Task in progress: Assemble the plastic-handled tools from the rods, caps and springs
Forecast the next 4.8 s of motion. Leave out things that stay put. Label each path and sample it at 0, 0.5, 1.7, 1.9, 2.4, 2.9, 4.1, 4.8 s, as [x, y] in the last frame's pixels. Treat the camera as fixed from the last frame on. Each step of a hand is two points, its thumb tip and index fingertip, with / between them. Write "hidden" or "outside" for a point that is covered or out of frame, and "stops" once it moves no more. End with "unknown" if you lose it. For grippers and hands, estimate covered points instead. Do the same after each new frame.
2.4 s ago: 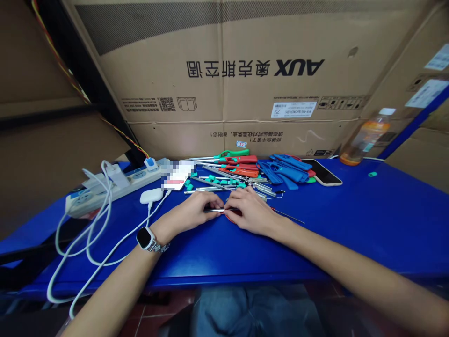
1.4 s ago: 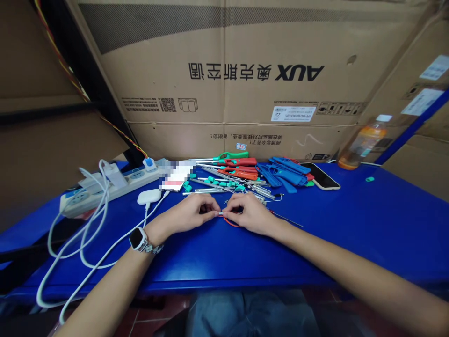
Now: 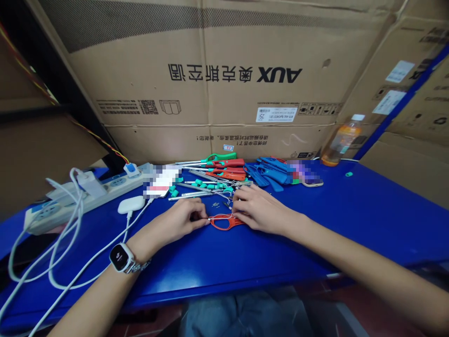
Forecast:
red plastic handle shell: [230, 222] [232, 221] [240, 219] [239, 218] [240, 218] [240, 217] [242, 218] [244, 217]
long metal rod: [206, 220] [205, 220] [174, 223] [174, 222] [177, 223] [167, 235] [175, 222] [179, 219]
left hand: [210, 220]/[204, 224] [210, 219]/[203, 224] [232, 217]/[231, 222] [233, 217]/[232, 222] [232, 214]/[237, 220] [232, 216]/[231, 216] [237, 226]/[238, 216] [238, 225]/[240, 220]
right hand: [234, 214]/[235, 215] [242, 214]/[241, 217] [244, 215]/[244, 216] [246, 213]/[245, 214] [246, 213]/[246, 212] [246, 214]/[244, 215] [251, 215]/[248, 215] [253, 213]/[252, 216]

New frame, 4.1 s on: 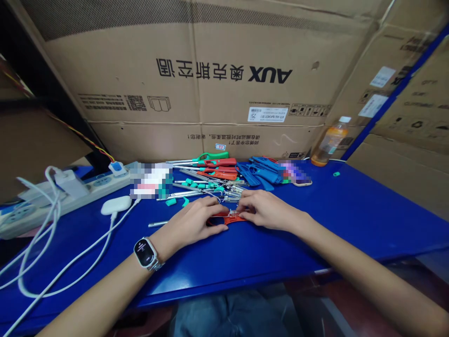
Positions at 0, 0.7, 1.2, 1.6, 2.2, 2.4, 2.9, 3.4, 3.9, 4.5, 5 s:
red plastic handle shell: [232, 218] [235, 218] [231, 214] [230, 215] [230, 215] [229, 216] [228, 215] [221, 217] [222, 216] stops
long metal rod: [163, 224] [167, 220] [166, 216] [166, 218] [165, 219] [161, 221] [153, 224] [157, 221] [153, 222] [159, 214] [158, 216]
left hand: [227, 226]/[229, 216] [228, 226]/[230, 221] [226, 222]/[227, 221] [225, 222]/[225, 217] [226, 223]/[229, 208] [220, 214]/[222, 211] [216, 211]/[220, 213] [217, 212]/[219, 213] [213, 211]/[218, 213] [205, 217]/[213, 219] [215, 223]/[214, 220]
right hand: [241, 215]/[239, 215] [243, 213]/[242, 216] [238, 213]/[235, 214] [241, 213]/[240, 216] [245, 214]/[244, 216] [245, 214]/[244, 218] [244, 215]/[243, 218] [225, 211]/[224, 212] [230, 211]/[225, 214] stops

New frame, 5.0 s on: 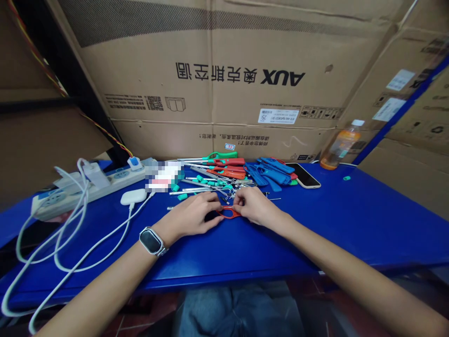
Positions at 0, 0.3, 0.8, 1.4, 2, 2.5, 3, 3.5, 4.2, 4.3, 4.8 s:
long metal rod: [172, 208] [180, 207] [180, 208] [175, 211] [199, 211] stops
left hand: [223, 218]/[222, 215] [230, 219]/[232, 214] [230, 219]/[230, 214] [231, 218]/[233, 212] [227, 186]/[229, 191] [225, 197]/[230, 199] [225, 202]/[230, 203] [223, 185]/[225, 188] [211, 190]/[213, 192] [209, 189]/[211, 191] [206, 186]/[210, 188]
right hand: [237, 207]/[236, 211] [239, 208]/[235, 211] [239, 211]/[236, 212] [249, 209]/[248, 210] [258, 193]/[255, 196] [253, 190]/[247, 188] [253, 191]/[251, 192] [246, 186]/[245, 189] [241, 198]/[241, 197] [239, 198]/[239, 195] [236, 198]/[237, 196]

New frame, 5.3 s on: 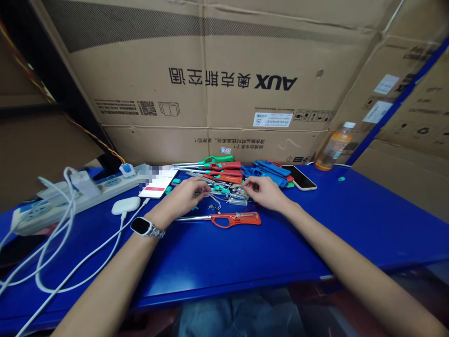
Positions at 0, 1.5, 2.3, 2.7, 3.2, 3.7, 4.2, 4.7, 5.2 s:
long metal rod: [191, 218] [191, 218] [191, 218] [191, 218] [191, 218] [191, 218] [191, 218] [191, 218] [204, 218]
small black igniter with wires: hidden [232, 195] [256, 204] [257, 204] [234, 202] [233, 200] [239, 204] [235, 210] [235, 213]
left hand: [206, 192]/[209, 194] [216, 197]/[219, 199] [238, 194]/[241, 197] [233, 190]/[234, 193] [230, 210]/[227, 208] [225, 201]/[222, 199] [218, 195]/[211, 201] [211, 223]/[211, 215] [208, 222]/[210, 220]
right hand: [245, 190]/[243, 191] [236, 194]/[232, 195] [270, 195]/[266, 194] [275, 193]/[274, 192] [244, 204]/[242, 203] [241, 199]/[239, 200] [247, 206]/[246, 209] [243, 209]/[243, 211] [241, 212]/[240, 214]

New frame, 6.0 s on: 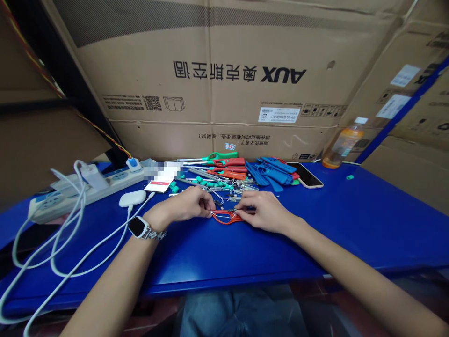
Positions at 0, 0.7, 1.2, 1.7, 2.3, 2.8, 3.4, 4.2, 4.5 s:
red plastic handle shell: [233, 217] [237, 217] [243, 216] [238, 214] [244, 211] [244, 210] [246, 211] [242, 211] [242, 211]
long metal rod: [209, 213] hidden hidden hidden hidden [178, 210] [181, 205] [198, 202] [198, 202]
small black igniter with wires: [232, 212] [235, 209] [238, 205] [237, 210] [242, 209] [240, 207] [239, 209] [236, 213] [236, 213]
left hand: [212, 216]/[213, 214] [229, 214]/[226, 210] [229, 211]/[228, 208] [221, 215]/[223, 212] [232, 208]/[232, 207] [235, 210]/[238, 212] [233, 210]/[236, 211] [231, 178]/[237, 177] [227, 167]/[228, 170]
right hand: [239, 211]/[238, 213] [242, 206]/[241, 208] [246, 204]/[249, 209] [242, 211]/[247, 217] [253, 208]/[248, 206] [249, 211]/[243, 208] [258, 193]/[251, 194] [256, 184]/[249, 180] [249, 183]/[249, 182]

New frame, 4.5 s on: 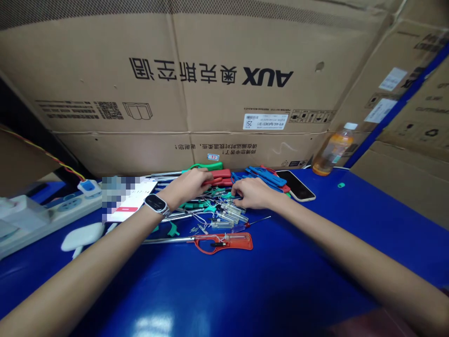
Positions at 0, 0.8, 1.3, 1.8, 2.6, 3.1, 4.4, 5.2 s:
blue plastic handle shell: hidden hidden hidden hidden [256, 183] [256, 183] [251, 177] [238, 191]
left hand: [210, 184]/[211, 186] [206, 181]/[210, 184] [186, 178]/[193, 178] [195, 199]/[208, 193] [237, 188]/[243, 191] [221, 194]/[237, 192] [255, 183]/[251, 191] [242, 183]/[235, 174]
right hand: [236, 201]/[236, 199] [239, 195]/[236, 191] [233, 198]/[230, 201] [231, 196]/[227, 198] [265, 194]/[263, 186] [270, 184]/[266, 184] [264, 194]/[267, 199] [260, 181]/[264, 186]

